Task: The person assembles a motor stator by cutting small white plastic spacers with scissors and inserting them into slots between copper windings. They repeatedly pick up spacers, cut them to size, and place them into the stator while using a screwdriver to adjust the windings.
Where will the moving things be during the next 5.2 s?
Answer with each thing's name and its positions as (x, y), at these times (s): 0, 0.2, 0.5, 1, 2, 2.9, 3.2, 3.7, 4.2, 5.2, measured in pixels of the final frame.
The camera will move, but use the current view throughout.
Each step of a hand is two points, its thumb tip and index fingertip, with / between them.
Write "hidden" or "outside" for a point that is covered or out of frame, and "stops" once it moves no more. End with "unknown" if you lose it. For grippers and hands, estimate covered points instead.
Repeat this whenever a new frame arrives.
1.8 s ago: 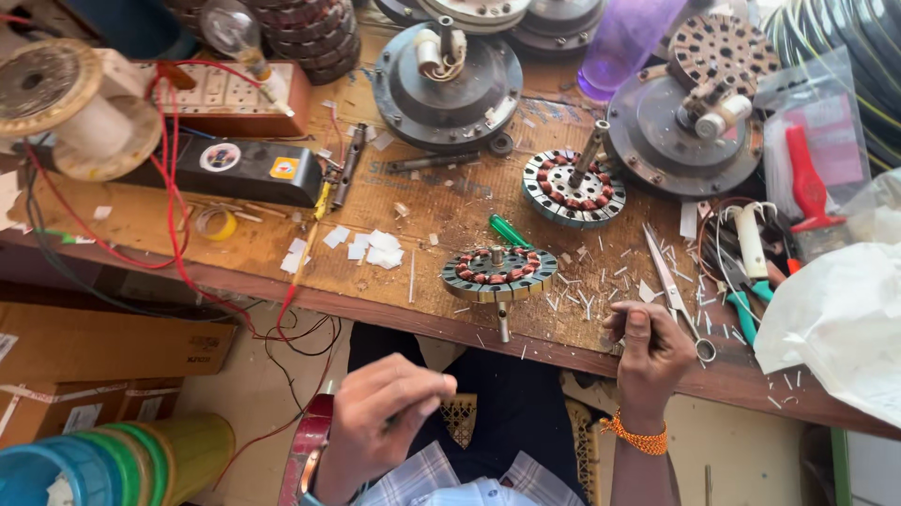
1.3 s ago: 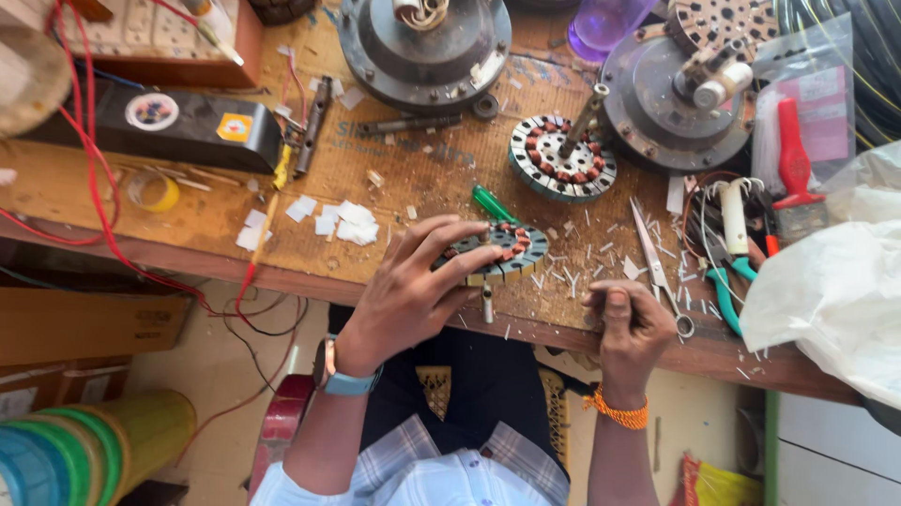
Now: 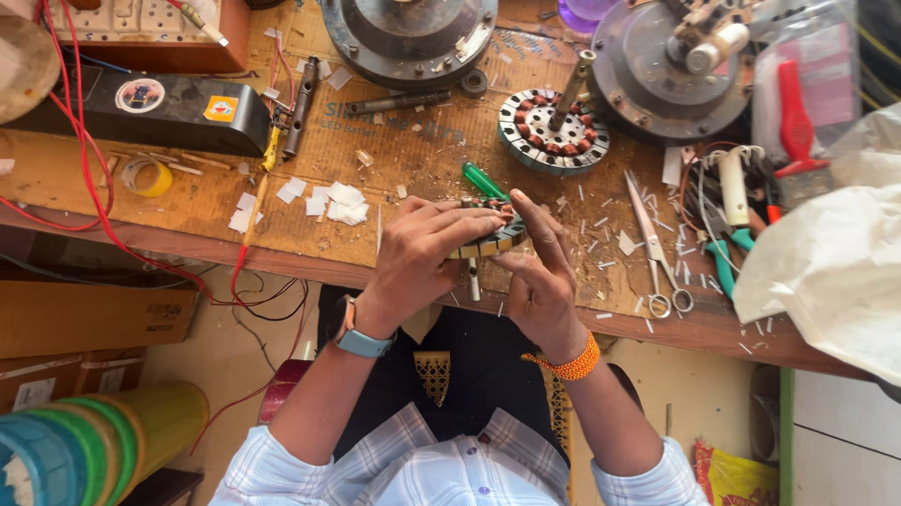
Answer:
copper-wound stator with yellow rim and shaft: (481, 229) (478, 230) (465, 242) (478, 234) stops
steel scissors: (655, 249) (655, 249) (655, 249) (655, 249) (655, 249) (659, 262) (675, 286) (685, 316) (545, 421) (485, 415)
small white plastic spacer: hidden hidden hidden hidden hidden hidden (286, 200) (298, 200) (443, 340) (469, 360)
left hand: (468, 248)/(498, 220) (462, 250)/(500, 218) (452, 264)/(476, 173) (472, 259)/(486, 213) (315, 212)/(308, 181) (281, 201)/(281, 166) (279, 192)/(285, 176) (295, 188)/(292, 175) (429, 332)/(433, 323) (461, 357)/(468, 349)
right hand: (514, 255)/(495, 254) (507, 255)/(494, 258) (511, 266)/(489, 249) (523, 254)/(505, 251) (557, 263)/(534, 255) (667, 307)/(688, 286) (686, 343)/(704, 313) (676, 364)/(715, 317) (513, 462)/(506, 402) outside/(460, 439)

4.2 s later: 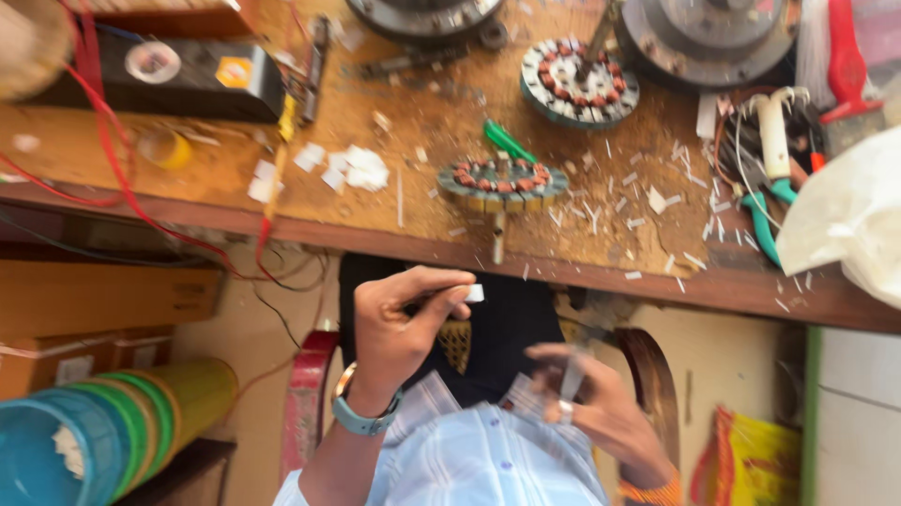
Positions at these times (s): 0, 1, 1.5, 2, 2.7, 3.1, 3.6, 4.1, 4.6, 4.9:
steel scissors: (573, 374) (514, 369) (517, 364) (513, 356) (553, 331) (542, 340) (520, 360) (519, 360) (639, 350) (692, 230)
small white plastic spacer: (473, 292) (498, 314) (498, 306) (494, 307) (476, 279) (483, 291) (506, 306) (505, 305) (487, 283) (485, 295)
left hand: (458, 285)/(462, 276) (489, 311)/(496, 304) (489, 301)/(497, 299) (486, 300)/(493, 298) (478, 286)/(471, 263) (471, 289)/(475, 288) (497, 300)/(503, 294) (497, 298)/(504, 294) (477, 288)/(480, 282) (478, 302)/(477, 281)
right hand: (543, 414)/(533, 359) (511, 454)/(489, 394) (515, 443)/(490, 386) (512, 442)/(487, 383) (530, 418)/(519, 360) (522, 419)/(513, 361) (517, 448)/(495, 379) (511, 445)/(498, 383) (627, 377)/(621, 339) (704, 283)/(733, 231)

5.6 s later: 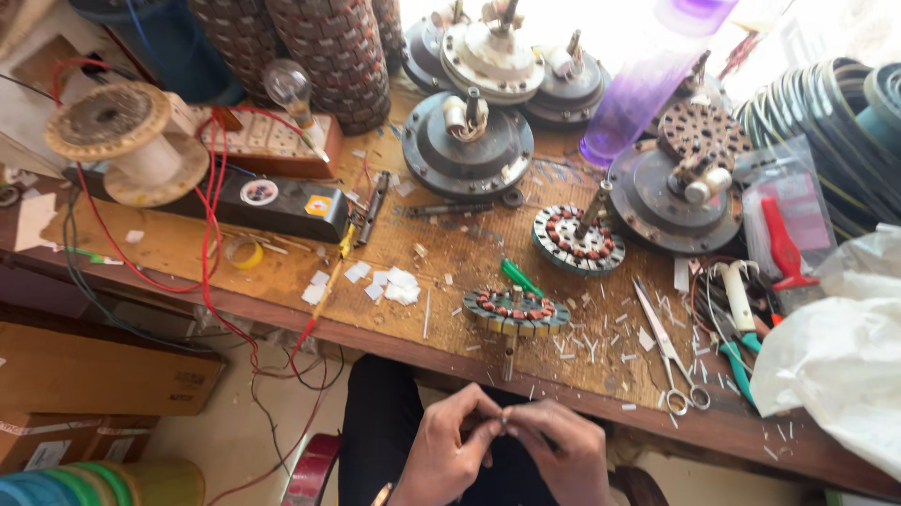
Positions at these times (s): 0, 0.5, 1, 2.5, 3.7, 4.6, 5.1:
small white plastic spacer: (504, 420) (511, 432) (510, 418) (533, 399) (522, 405) (525, 439) (549, 428)
left hand: (497, 425)/(494, 425) (505, 424)/(508, 427) (502, 414)/(505, 415) (527, 412)/(520, 404) (527, 404)/(508, 404) (517, 448)/(507, 445) (516, 451)/(531, 411)
right hand: (512, 425)/(512, 410) (517, 437)/(525, 429) (518, 419)/(521, 416) (538, 401)/(546, 386) (526, 405)/(524, 395) (520, 444)/(527, 440) (561, 443)/(553, 432)

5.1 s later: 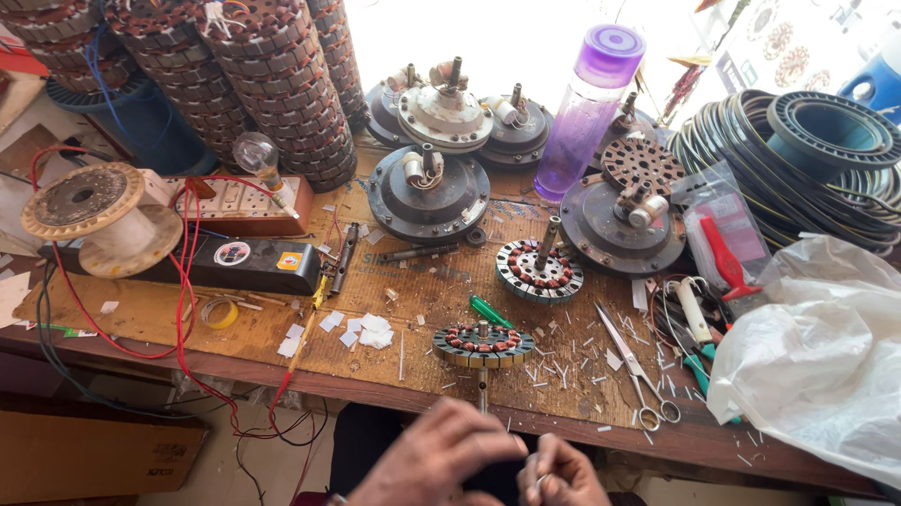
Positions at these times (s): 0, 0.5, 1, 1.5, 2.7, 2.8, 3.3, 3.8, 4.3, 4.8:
copper-wound stator with yellow rim and shaft: (483, 346) (483, 346) (492, 352) (479, 365) (479, 360) (481, 364) (480, 367) (489, 377) (505, 373) (515, 372)
small white plastic spacer: (532, 462) (613, 469) (626, 493) (521, 399) (518, 367) (512, 366) (503, 371) (507, 383) (517, 379) (519, 379)
left hand: (496, 489)/(508, 445) (461, 380)/(484, 319) (470, 368)/(490, 331) (472, 381)/(470, 344) (495, 370)/(496, 343) (496, 373)/(497, 347) (492, 383)/(500, 342) (495, 390)/(504, 363) (508, 386)/(508, 366) (510, 385)/(504, 367)
right hand: (544, 476)/(537, 465) (616, 463)/(613, 455) (632, 498)/(628, 479) (524, 397)/(528, 393) (520, 368)/(533, 366) (515, 369)/(526, 365) (515, 376)/(515, 367) (526, 390)/(519, 381) (534, 388)/(526, 377) (534, 389)/(523, 376)

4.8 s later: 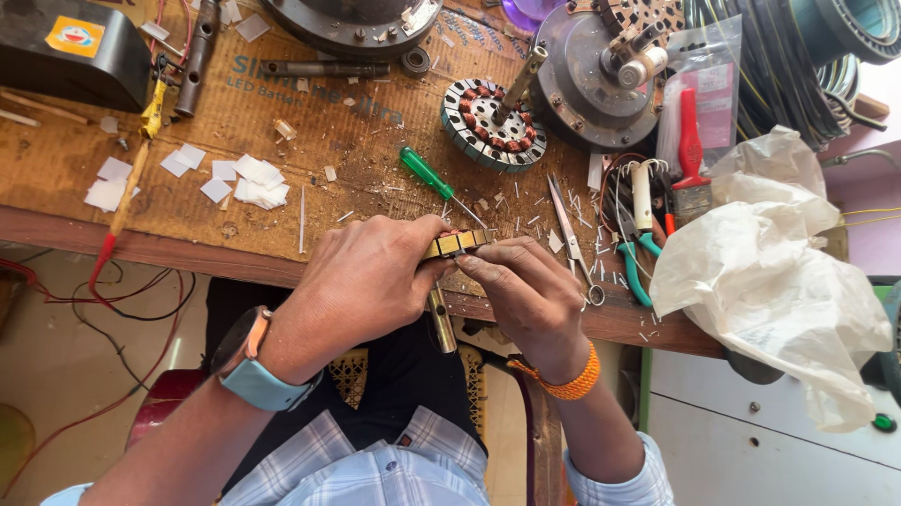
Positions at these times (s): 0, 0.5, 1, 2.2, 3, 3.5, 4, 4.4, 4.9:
copper-wound stator with yellow rim and shaft: (450, 246) (439, 273) (415, 296) (410, 295) (417, 211) (403, 211) stops
steel scissors: (573, 247) (573, 247) (573, 247) (573, 247) (573, 247) (573, 247) (586, 291) (591, 302) (615, 369)
small white plastic spacer: (460, 257) (450, 286) hidden hidden hidden hidden hidden hidden hidden
small white plastic spacer: (215, 190) (215, 190) (215, 190) (215, 190) (215, 190) (215, 190) (215, 186) (190, 221) (206, 277)
left hand: (447, 263)/(440, 240) (439, 294)/(444, 259) (429, 323)/(410, 269) (425, 320)/(397, 296) (434, 257)/(427, 208) (197, 200)/(178, 195) (184, 218)/(221, 186) (225, 291)/(189, 224) (211, 286)/(197, 266)
right hand: (475, 269)/(468, 255) (454, 280)/(486, 260) (429, 310)/(439, 256) (428, 316)/(435, 281) (537, 251)/(542, 229) (576, 301)/(594, 285) (595, 334)/(609, 322) (587, 340)/(608, 308) (549, 386)/(545, 363)

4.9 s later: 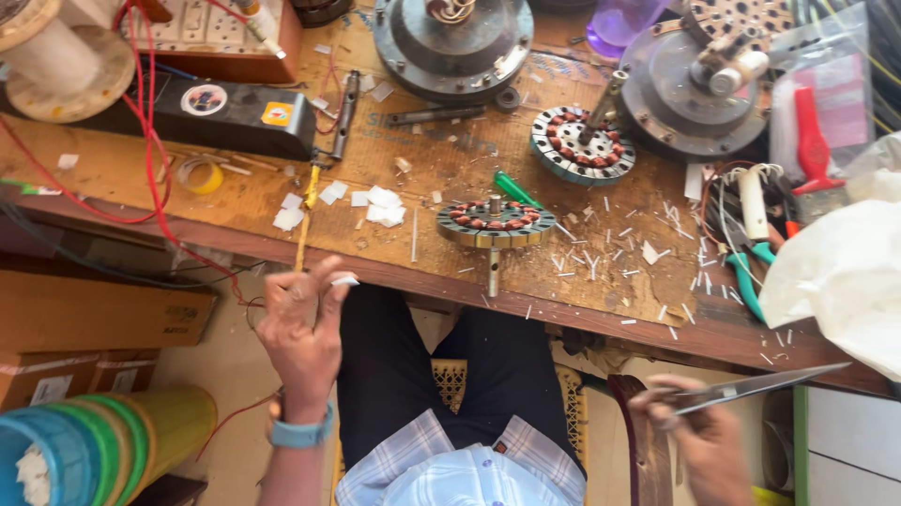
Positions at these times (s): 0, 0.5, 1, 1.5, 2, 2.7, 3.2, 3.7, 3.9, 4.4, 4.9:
steel scissors: (732, 391) (513, 401) (510, 400) (509, 398) (545, 371) (511, 393) (512, 393) (662, 349) (694, 295) (681, 264) (681, 264)
small white plastic spacer: (345, 280) (497, 350) (494, 349) (488, 348) (487, 341) (498, 343) (495, 343) (471, 323) (475, 338) (513, 340) hidden
left hand: (348, 288)/(339, 272) (489, 345)/(493, 338) (489, 343)/(492, 337) (483, 340)/(488, 336) (479, 340)/(478, 328) (492, 338)/(494, 330) (489, 337)/(492, 331) (465, 327)/(467, 323) (473, 342)/(472, 337) (501, 340)/(500, 341) (501, 318)/(504, 320)
right hand: (658, 411)/(653, 386) (515, 485)/(494, 432) (514, 483)/(497, 436) (513, 477)/(505, 450) (527, 451)/(516, 404) (512, 483)/(497, 430) (512, 481)/(502, 436) (637, 400)/(635, 361) (701, 333)/(724, 303) (532, 351)/(529, 320) (497, 318)/(502, 312)

